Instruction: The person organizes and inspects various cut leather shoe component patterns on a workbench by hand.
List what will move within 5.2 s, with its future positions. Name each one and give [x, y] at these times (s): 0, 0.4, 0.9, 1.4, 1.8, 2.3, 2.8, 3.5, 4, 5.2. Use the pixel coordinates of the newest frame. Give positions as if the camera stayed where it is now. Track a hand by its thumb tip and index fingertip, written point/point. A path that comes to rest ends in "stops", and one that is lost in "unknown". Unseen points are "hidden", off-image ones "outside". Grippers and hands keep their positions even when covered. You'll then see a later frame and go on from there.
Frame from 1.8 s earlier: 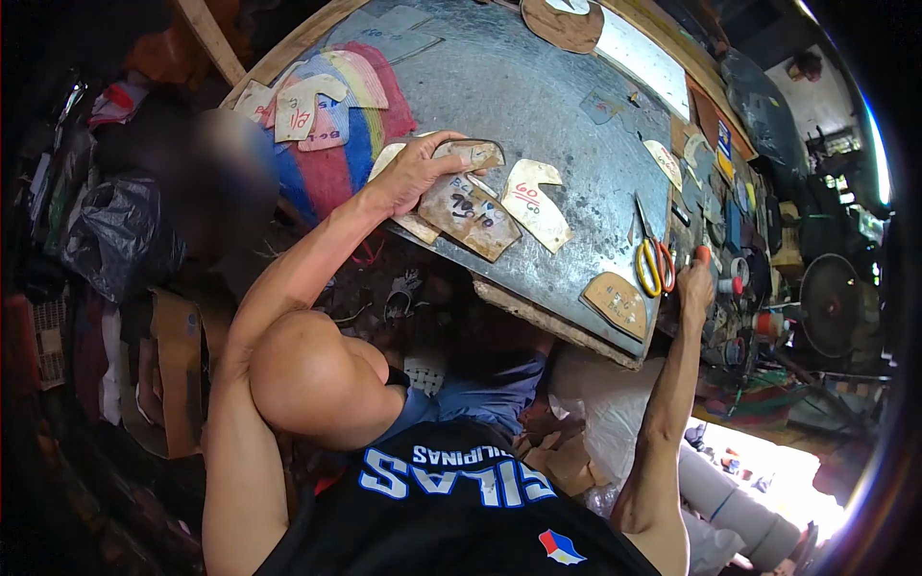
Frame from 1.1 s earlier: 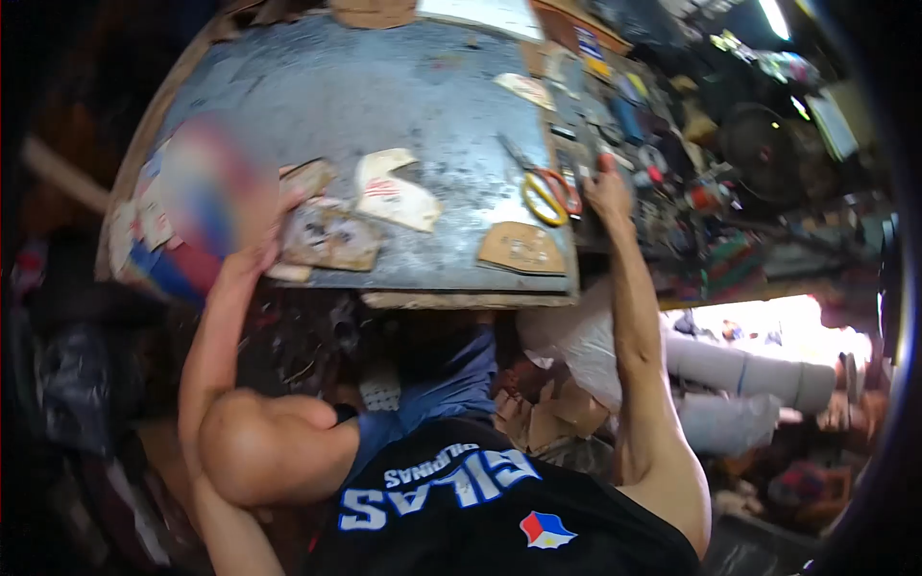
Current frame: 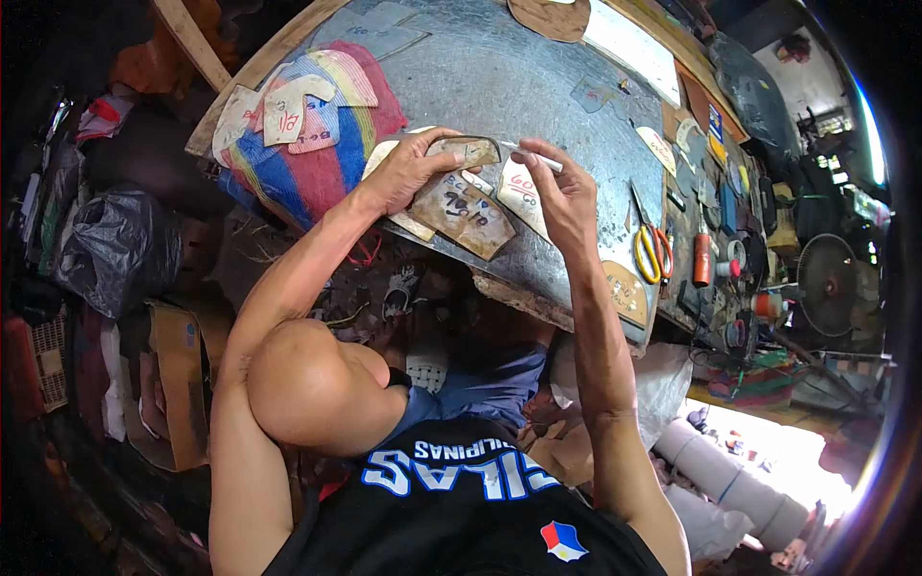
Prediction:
white marking pen: [532, 156] [529, 157] [528, 133] [525, 125] [537, 139] [526, 128] [526, 130] [533, 148] [519, 124] hidden
right hand: [528, 159]/[520, 146] [526, 160]/[518, 148] [531, 125]/[518, 126] [524, 120]/[513, 122] [536, 132]/[529, 133] [522, 121]/[514, 123] [524, 126]/[516, 128] [531, 141]/[524, 144] [518, 121]/[510, 123] [566, 178]/[564, 166]

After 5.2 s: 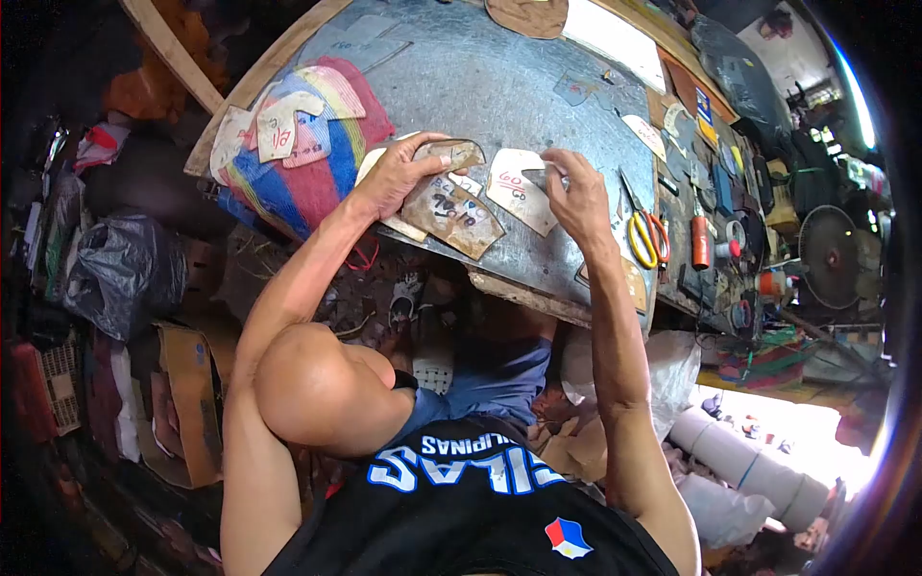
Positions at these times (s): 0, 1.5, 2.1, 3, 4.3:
stained tan shoe pattern with black numbers: [451, 209] [457, 188] stops
grey-brown shoe pattern: hidden [448, 134] [374, 108] [382, 125] [386, 126]
left hand: [451, 161]/[461, 146] [423, 139]/[430, 112] [329, 108]/[339, 82] [339, 120]/[343, 97] [352, 128]/[348, 98]
right hand: [551, 171]/[548, 159] [491, 180]/[498, 154] [496, 178]/[495, 170] stops

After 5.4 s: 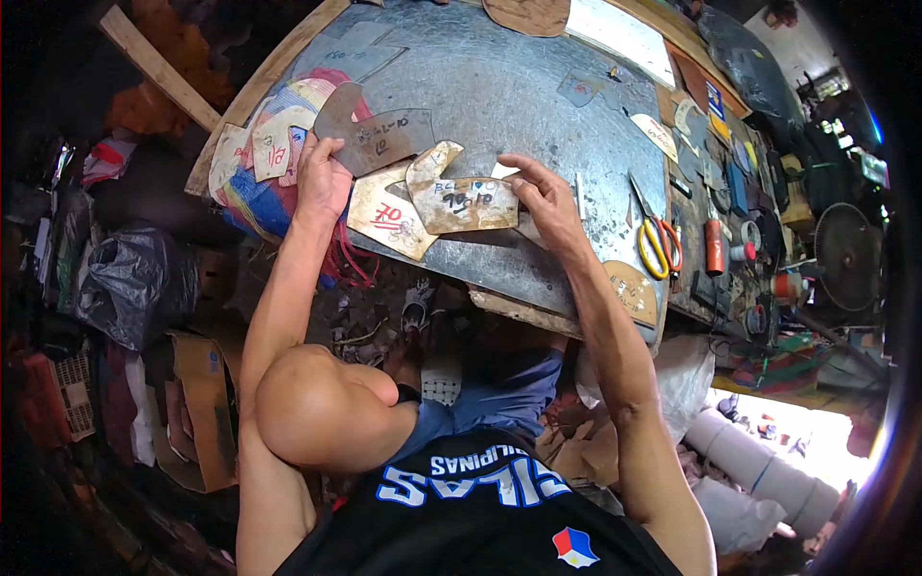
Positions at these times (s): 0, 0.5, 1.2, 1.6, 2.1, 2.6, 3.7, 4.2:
stained tan shoe pattern with black numbers: [462, 200] [472, 169] [463, 156] [470, 162] [482, 173] [475, 165] [471, 157] [462, 152]
grey-brown shoe pattern: [375, 138] [398, 133] [456, 129] [462, 134] [478, 147] hidden hidden hidden
left hand: [339, 143]/[338, 111] [389, 134]/[388, 102] [414, 142]/[415, 111] [426, 147]/[428, 115] [443, 158]/[450, 132] [430, 151]/[442, 131] [422, 144]/[435, 131] [409, 140]/[418, 126]
right hand: [519, 182]/[502, 164] [533, 162]/[519, 151] [521, 164]/[509, 167] [525, 158]/[516, 163] [530, 156]/[518, 163] [526, 159]/[507, 162] [519, 165]/[509, 153] [514, 186]/[525, 129]

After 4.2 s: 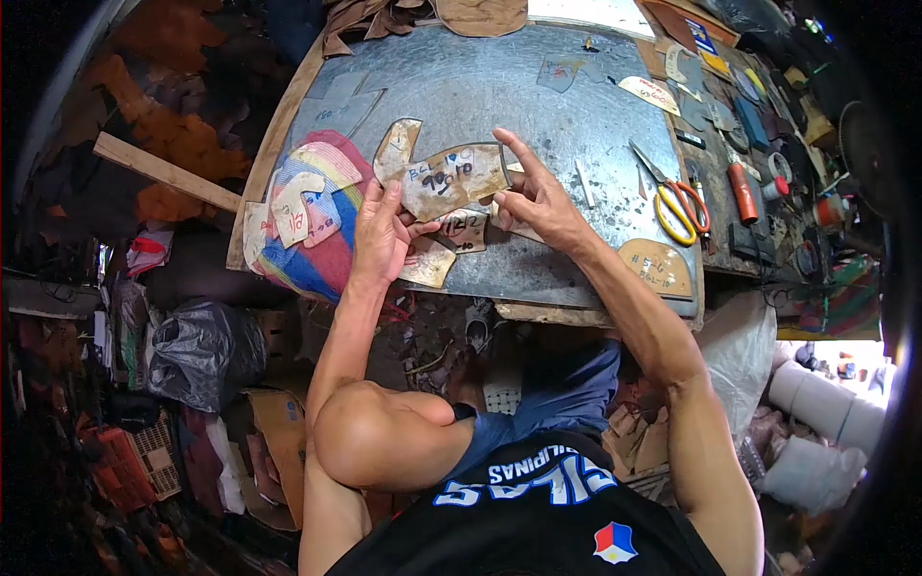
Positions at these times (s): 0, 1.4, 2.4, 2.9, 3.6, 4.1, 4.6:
left hand: [394, 184]/[401, 167] [397, 188]/[369, 156] [401, 187]/[375, 154] [412, 192]/[404, 165] [410, 192]/[403, 167] [410, 191]/[406, 171] [398, 186]/[400, 165]
right hand: [499, 198]/[498, 138] [496, 194]/[496, 143] [505, 175]/[490, 181] [505, 170]/[496, 182] [505, 174]/[495, 183] [504, 174]/[494, 181] [506, 170]/[492, 169]

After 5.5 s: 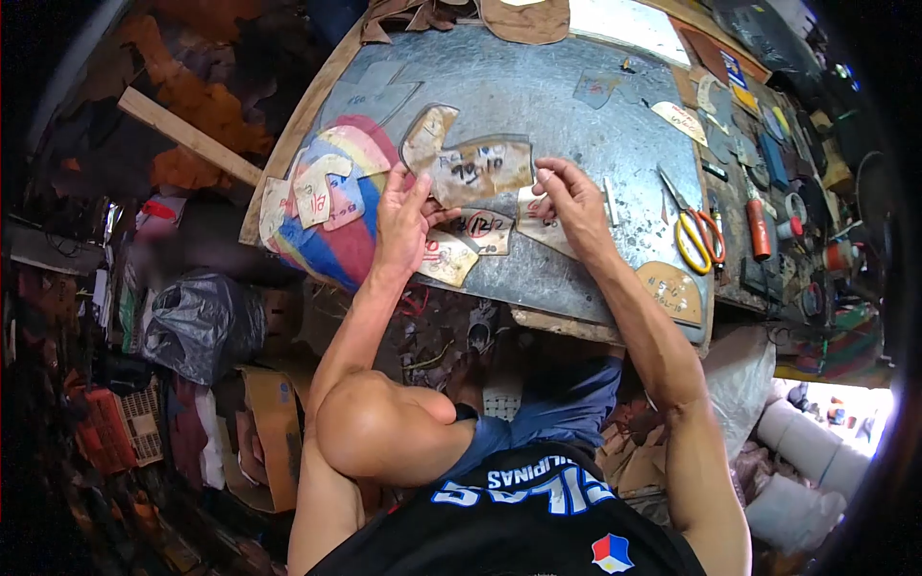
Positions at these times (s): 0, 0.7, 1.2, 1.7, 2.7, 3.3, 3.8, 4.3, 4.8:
stained tan shoe pattern with black numbers: [473, 168] [467, 168] [395, 158] [394, 163] stops
cream shoe pattern with red 70: [441, 255] [441, 255] [441, 255] [420, 247] [566, 201] [440, 253] [509, 210] [545, 192] [462, 247]
left hand: [422, 175]/[422, 156] [417, 170]/[415, 152] [358, 179]/[350, 162] stops
right hand: [544, 175]/[536, 168] [536, 178]/[526, 177] [471, 268]/[485, 231] [433, 286]/[449, 236] [571, 246]/[586, 213] [462, 294]/[464, 246] [522, 263]/[527, 240] [576, 233]/[548, 223] [501, 281]/[478, 258]

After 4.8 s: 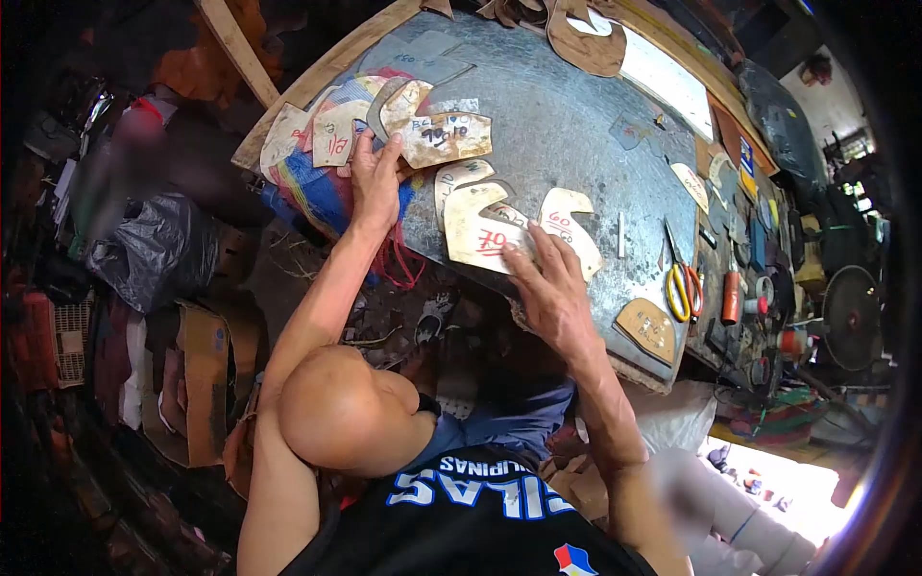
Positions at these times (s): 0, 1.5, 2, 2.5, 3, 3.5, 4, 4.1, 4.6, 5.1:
stained tan shoe pattern with black numbers: [438, 137] [437, 136] [440, 137] [439, 137] [441, 139] [442, 140] [440, 156] stops
cream shoe pattern with red 70: [486, 235] [556, 205] [568, 255] stops
right hand: [520, 278]/[509, 249] [585, 244]/[581, 217] outside/[763, 545] unknown

